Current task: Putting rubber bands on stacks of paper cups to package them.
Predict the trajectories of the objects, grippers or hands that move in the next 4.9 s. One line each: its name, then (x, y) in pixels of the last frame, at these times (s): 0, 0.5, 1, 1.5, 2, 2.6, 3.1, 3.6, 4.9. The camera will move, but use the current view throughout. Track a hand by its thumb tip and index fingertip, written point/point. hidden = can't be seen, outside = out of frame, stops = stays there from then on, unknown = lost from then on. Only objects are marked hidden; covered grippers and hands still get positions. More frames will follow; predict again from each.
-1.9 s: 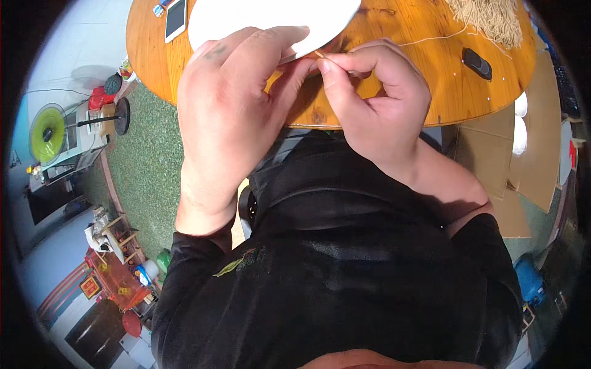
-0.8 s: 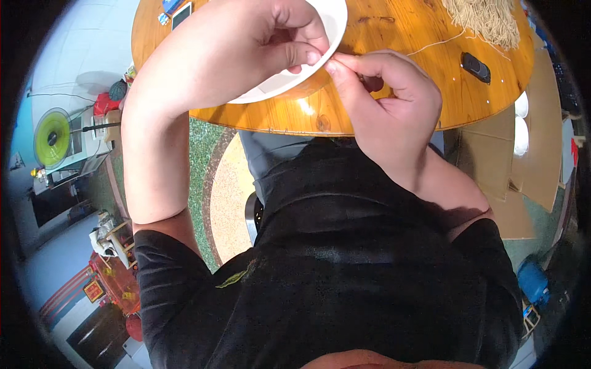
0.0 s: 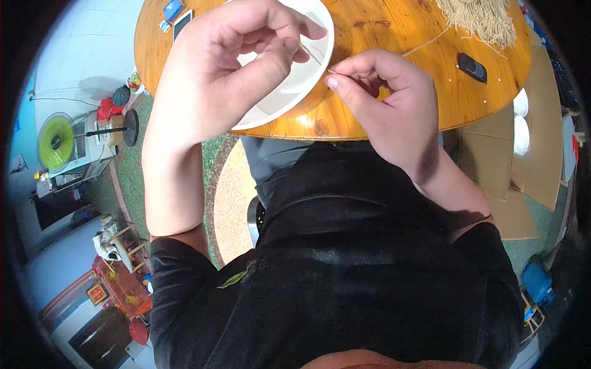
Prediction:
orange paper bucket with white interior: (268, 60) (260, 70) (270, 84) (274, 86) (279, 88) (287, 90) (287, 89) (286, 86) (304, 96)
tan string: (402, 55) (381, 87) (350, 119) (346, 97) (326, 73) (337, 72) (356, 74) (353, 70) (362, 81)
left hand: (283, 45)/(299, 41) (296, 57)/(301, 50) (305, 77)/(315, 60) (316, 89)/(316, 68) (325, 93)/(336, 55) (325, 110)/(339, 79) (336, 109)/(341, 96) (338, 97)/(345, 94) (337, 96)/(339, 94)
right hand: (334, 79)/(335, 78) (325, 94)/(328, 94) (373, 116)/(377, 111) (365, 78)/(360, 62) (355, 74)/(363, 52) (358, 92)/(360, 76) (390, 57)/(406, 29) (364, 103)/(365, 93) (367, 116)/(371, 106)

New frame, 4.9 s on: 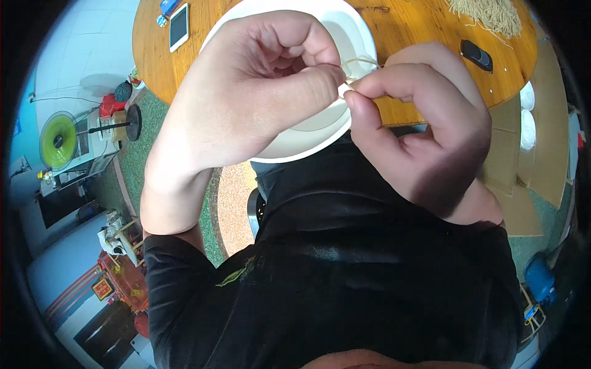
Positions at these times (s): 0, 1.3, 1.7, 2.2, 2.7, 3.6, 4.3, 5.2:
orange paper bucket with white interior: (295, 78) (287, 76) (288, 75) (289, 75) (299, 73) (294, 78) (286, 66) (295, 80)
tan string: (358, 62) (358, 74) (356, 84) (357, 79) (354, 80) (352, 79) (348, 49) (408, 58)
left hand: (332, 77)/(334, 76) (336, 95)/(346, 95) (341, 103)/(349, 99) (341, 79)/(339, 82) (342, 63)/(333, 50) (333, 65)/(326, 60) (334, 51)/(325, 17) (347, 85)/(379, 30)
right hand: (365, 99)/(367, 87) (372, 105)/(367, 86) (367, 97)/(363, 94) (376, 108)/(376, 104) (384, 139)/(387, 135) (370, 124)/(372, 118) (371, 74)/(361, 56) (392, 73)/(378, 70)

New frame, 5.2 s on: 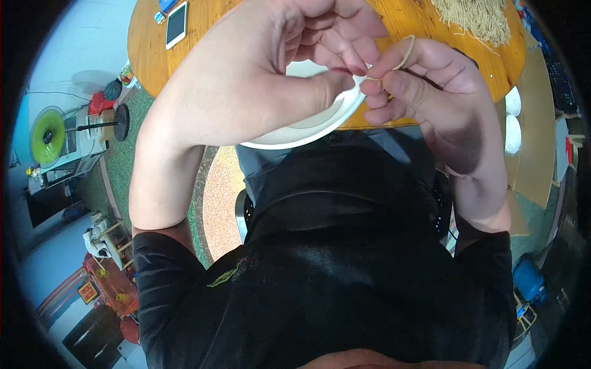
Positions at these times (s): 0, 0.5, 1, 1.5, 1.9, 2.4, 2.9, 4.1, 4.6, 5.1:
orange paper bucket with white interior: (295, 78) (304, 83) (300, 82) (298, 78) (303, 82) (304, 78) (300, 68) (258, 44) (253, 37) (253, 59)
tan string: (399, 63) (416, 75) (423, 84) (431, 90) (442, 139) (437, 147) (440, 127) (276, 124) (285, 112) (277, 109)
left hand: (344, 85)/(375, 37) (368, 104)/(374, 55) (384, 97)/(382, 73) (388, 88)/(386, 74) (385, 92)/(389, 78) (374, 88)/(372, 82) (345, 104)/(369, 77) (219, 115)/(215, 104) (203, 99)/(204, 87) (166, 78)/(164, 65)
right hand: (384, 76)/(371, 73) (395, 94)/(382, 91) (398, 105)/(395, 103) (403, 93)/(403, 89) (389, 127)/(389, 118) (393, 119)/(405, 115) (387, 125)/(414, 124) (386, 206)/(364, 196) (324, 145)/(317, 124) (394, 208)/(392, 196)

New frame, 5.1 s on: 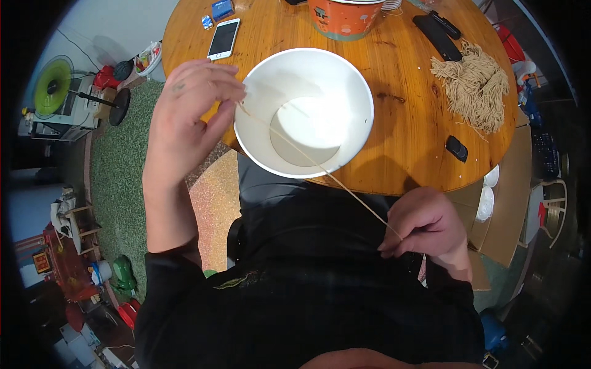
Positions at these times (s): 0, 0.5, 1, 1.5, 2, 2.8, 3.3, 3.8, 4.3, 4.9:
orange paper bucket with white interior: (304, 113) (308, 100) (314, 92) (314, 92) (314, 92) (314, 92) (327, 102) (324, 105) (321, 102) (321, 87)
tan string: (319, 166) (400, 117) (413, 88) (422, 99) (415, 115) (382, 132) (391, 117) (389, 119) (385, 114) (391, 110)
left hand: (227, 99)/(235, 87) (322, 169)/(319, 152) (369, 191)/(367, 157) (385, 164)/(389, 142) (382, 156)/(380, 144) (336, 185)/(353, 182) (342, 132)/(357, 108) (336, 112)/(351, 100) (340, 123)/(344, 118) (344, 135)/(349, 125)
right hand: (393, 257)/(392, 249) (441, 156)/(426, 127) (431, 118)/(430, 89) (445, 134)/(446, 99) (437, 126)/(426, 93) (360, 189)/(363, 180) (370, 147)/(378, 149) (359, 146)/(367, 146) (356, 141)/(364, 141) (369, 146)/(377, 142)

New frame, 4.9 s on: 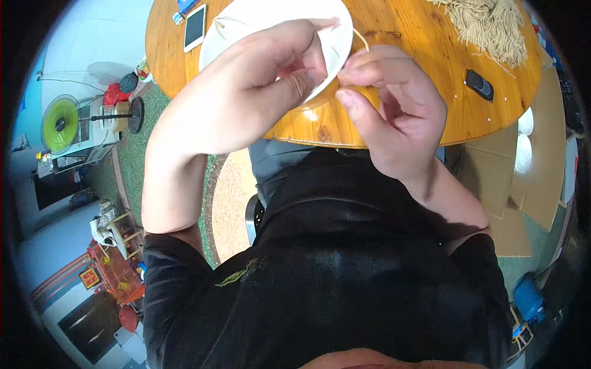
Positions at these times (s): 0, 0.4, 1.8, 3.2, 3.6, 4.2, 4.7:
orange paper bucket with white interior: (282, 42) (284, 44) (292, 40) (295, 52) (294, 53) (306, 57) (299, 55)
tan string: (362, 41) (349, 65) (360, 63) (338, 85) (344, 87) (349, 75) (338, 78)
left hand: (311, 86)/(317, 73) (309, 68)/(310, 67) (333, 78)/(346, 65) (323, 81)/(321, 87) (327, 81)/(324, 86) (326, 43)/(317, 56) (304, 36)/(306, 45)
right hand: (345, 92)/(350, 83) (365, 76)/(376, 53) (358, 88)/(375, 60) (354, 93)/(360, 91) (363, 94)/(369, 92) (380, 105)/(373, 97) (357, 117)/(354, 116)

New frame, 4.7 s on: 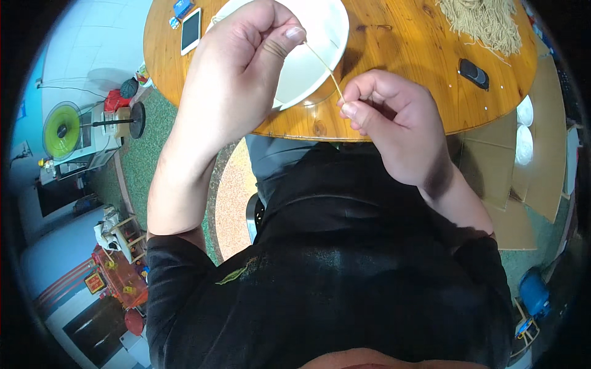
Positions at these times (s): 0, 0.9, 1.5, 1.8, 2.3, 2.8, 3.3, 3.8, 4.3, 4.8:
orange paper bucket with white interior: (291, 51) (286, 47) (280, 40) (276, 67) (282, 47) (304, 48) (302, 47) (308, 42) (312, 42) (324, 29)
tan string: (328, 69) (317, 63) (339, 80) (329, 76) (371, 46) (393, 62) (376, 62) (379, 69) (395, 71) (395, 53)
left hand: (293, 31)/(295, 39) (303, 32)/(302, 40) (315, 77)/(314, 56) (336, 50)/(327, 36) (334, 93)/(337, 58) (354, 97)/(353, 67) (353, 80)/(351, 58) (341, 76)/(350, 42) (331, 85)/(340, 63) (355, 141)/(364, 85)
right hand: (349, 107)/(347, 106) (338, 105)/(328, 98) (346, 57)/(333, 54) (335, 74)/(330, 72) (371, 67)/(350, 67) (393, 89)/(374, 83) (383, 80)/(384, 73) (379, 81)/(380, 73) (393, 104)/(401, 93) (381, 121)/(392, 119)

